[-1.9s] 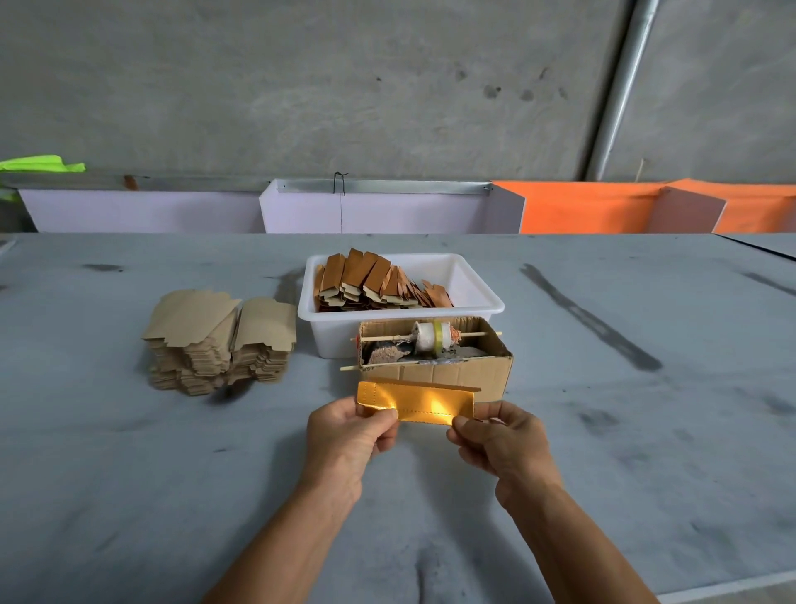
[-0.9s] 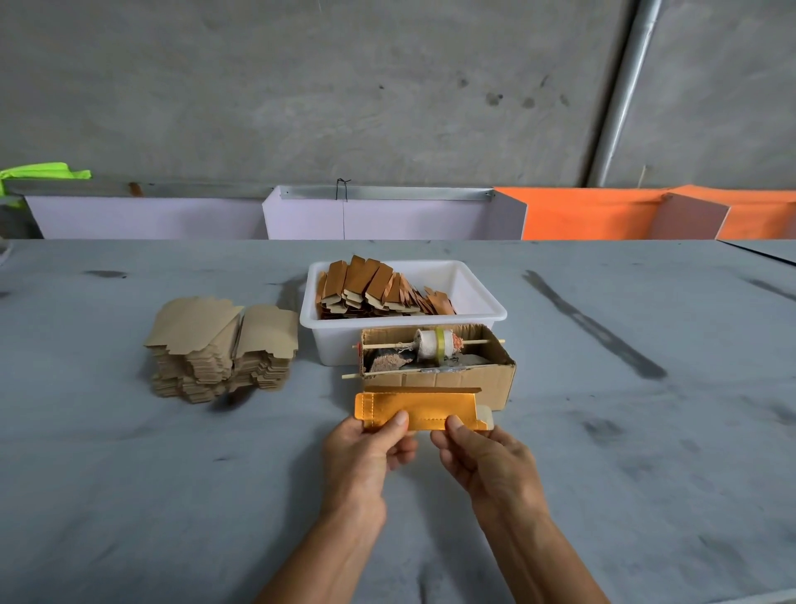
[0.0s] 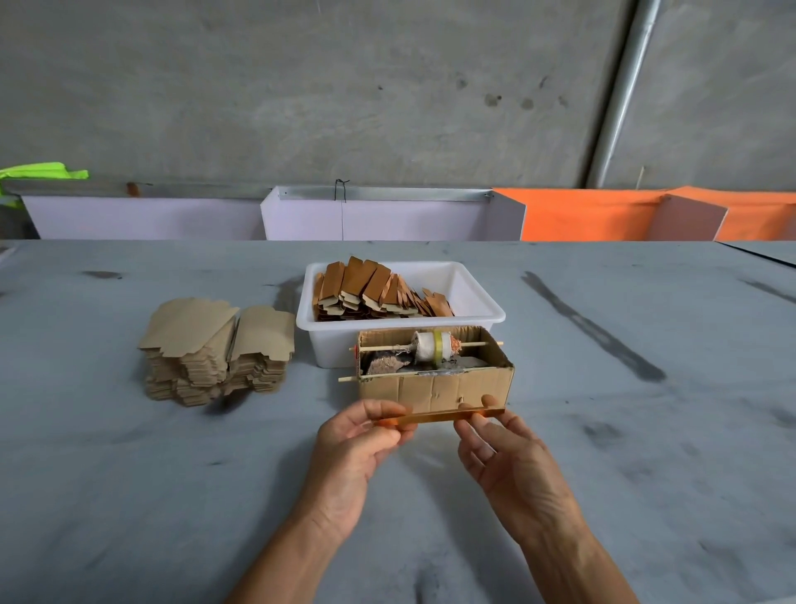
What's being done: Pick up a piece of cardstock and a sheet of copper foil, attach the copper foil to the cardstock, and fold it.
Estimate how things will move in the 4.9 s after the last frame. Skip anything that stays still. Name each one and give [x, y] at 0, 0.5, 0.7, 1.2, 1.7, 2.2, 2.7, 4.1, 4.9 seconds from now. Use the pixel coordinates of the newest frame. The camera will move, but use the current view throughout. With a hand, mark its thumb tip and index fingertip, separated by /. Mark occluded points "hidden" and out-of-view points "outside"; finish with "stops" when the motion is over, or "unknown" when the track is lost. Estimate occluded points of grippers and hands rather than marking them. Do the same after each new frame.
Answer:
copper foil-covered folded cardstock: [438, 416] [442, 415] [440, 420] [430, 431] [446, 432] [447, 422] [427, 411] [419, 408] [419, 409]
left hand: [401, 436]/[406, 416] [423, 443]/[419, 417] [426, 448]/[421, 413] [437, 458]/[436, 441] [440, 469]/[433, 429] [435, 441]/[424, 427] [426, 419]/[425, 420] [417, 414]/[411, 414] [417, 414]/[414, 412]
right hand: [467, 424]/[472, 393] [462, 434]/[452, 426] [451, 443]/[439, 431] [440, 434]/[433, 444] [451, 438]/[454, 443] [463, 435]/[464, 434] [448, 430]/[447, 429] [438, 370]/[448, 356] [433, 368]/[449, 351]

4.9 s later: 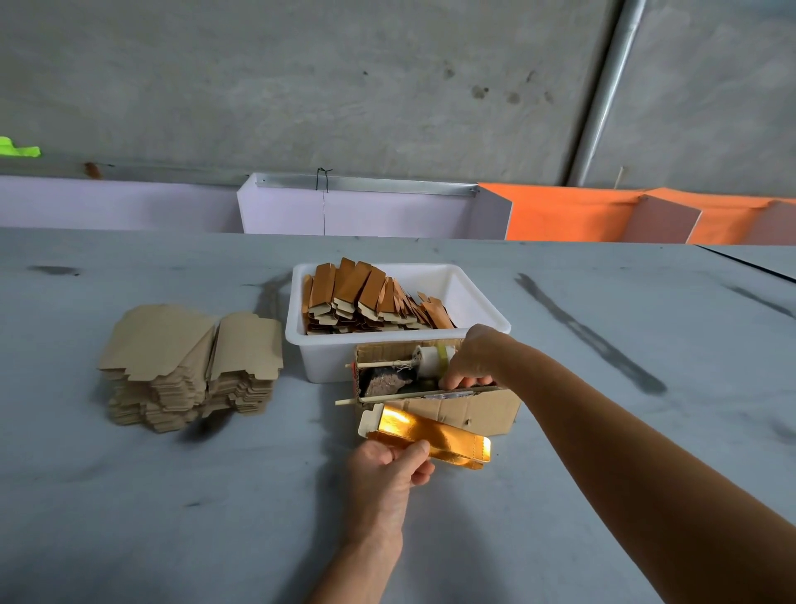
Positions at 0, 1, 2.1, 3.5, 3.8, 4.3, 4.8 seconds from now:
copper foil-covered folded cardstock: [427, 436] [428, 437] [430, 438] [432, 441] [433, 442] [435, 415] [436, 418]
left hand: [424, 442]/[421, 440] [426, 443]/[426, 444] [429, 444]/[428, 445] [430, 446]/[428, 447] [432, 448]/[431, 451] [435, 422]/[432, 420] [431, 425]/[428, 426]
right hand: [439, 387]/[456, 368] [454, 383]/[465, 376] [451, 375]/[463, 365] [447, 378]/[456, 364] [450, 375]/[456, 363] [453, 373]/[460, 369] [458, 401]/[466, 391]

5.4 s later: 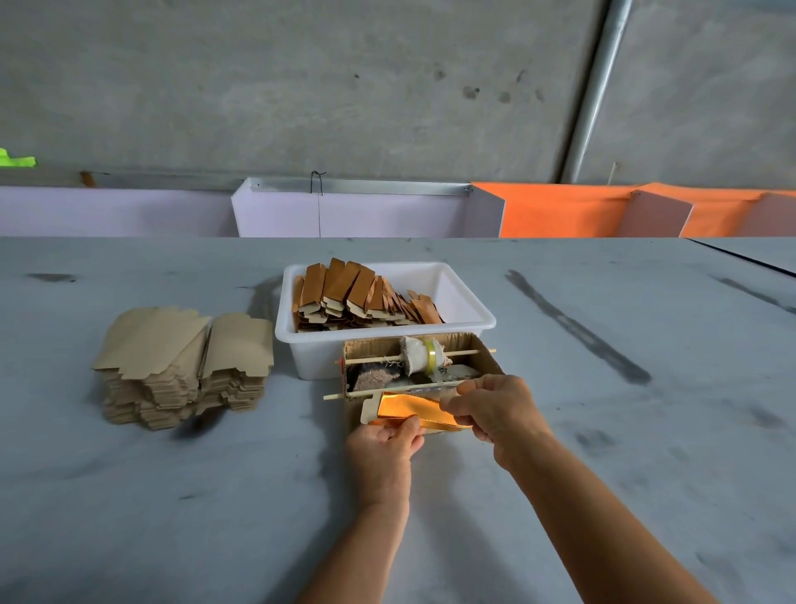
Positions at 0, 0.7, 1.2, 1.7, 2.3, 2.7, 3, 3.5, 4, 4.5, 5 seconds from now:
copper foil-covered folded cardstock: [418, 412] [419, 414] [415, 427] [409, 438] [409, 438] [415, 439] [411, 442] [413, 444] [410, 441] [408, 431] [418, 433]
left hand: [416, 416]/[413, 419] [420, 421]/[414, 420] [421, 435]/[420, 431] [415, 447]/[413, 447] [416, 449]/[419, 449] [420, 453]/[421, 451] [425, 435]/[418, 442] [423, 437]/[410, 446] [412, 435]/[400, 439] [407, 423]/[394, 433] [416, 423]/[404, 441]
right hand: [439, 405]/[452, 405] [442, 404]/[451, 409] [436, 449]/[445, 440] [423, 462]/[420, 448] [423, 468]/[418, 450] [436, 472]/[426, 453] [432, 472]/[421, 453] [425, 465]/[438, 425] [417, 453]/[451, 415] [414, 448]/[464, 412] [423, 445]/[461, 423]

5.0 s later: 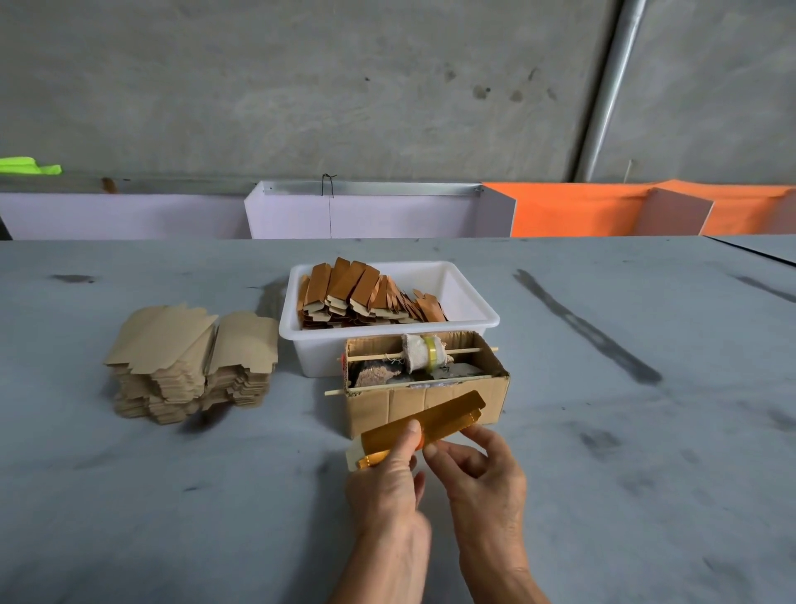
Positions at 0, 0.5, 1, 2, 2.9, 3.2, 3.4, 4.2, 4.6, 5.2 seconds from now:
copper foil-covered folded cardstock: [417, 430] [419, 437] [434, 432] [419, 434] [425, 410] [413, 412] [398, 406] [393, 294] [399, 282] [400, 273]
left hand: [415, 419]/[403, 437] [420, 429]/[412, 438] [438, 435]/[425, 435] [417, 447]/[405, 439] [388, 430]/[381, 431] [392, 396]/[393, 407] [393, 390]/[390, 396] [386, 316]/[377, 307] [385, 312]/[382, 292] [359, 285]/[363, 273]
right hand: [421, 441]/[459, 420] [427, 460]/[425, 454] [430, 446]/[440, 453] [414, 440]/[432, 441] [408, 425]/[423, 429] [409, 416]/[408, 424] [398, 408]/[399, 414] [403, 324]/[396, 319] [409, 312]/[411, 308] [416, 292]/[415, 291]

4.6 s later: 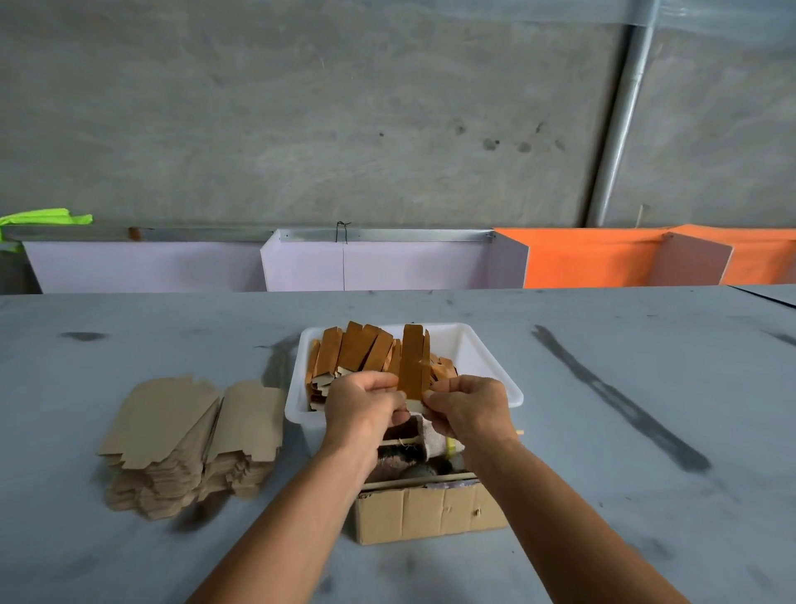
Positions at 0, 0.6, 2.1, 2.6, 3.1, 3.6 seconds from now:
copper foil-covered folded cardstock: [414, 364] [414, 345] [395, 355] [393, 352] [375, 351] [373, 352]
left hand: [399, 395]/[397, 373] [372, 361]/[376, 346] [375, 385]/[379, 366] [377, 380]/[377, 362] [367, 368]/[360, 351] [375, 371]/[371, 357]
right hand: [426, 397]/[428, 395] [432, 366]/[431, 365] [402, 383]/[396, 368] [404, 378]/[397, 364] [390, 369]/[382, 366] [395, 366]/[385, 368]

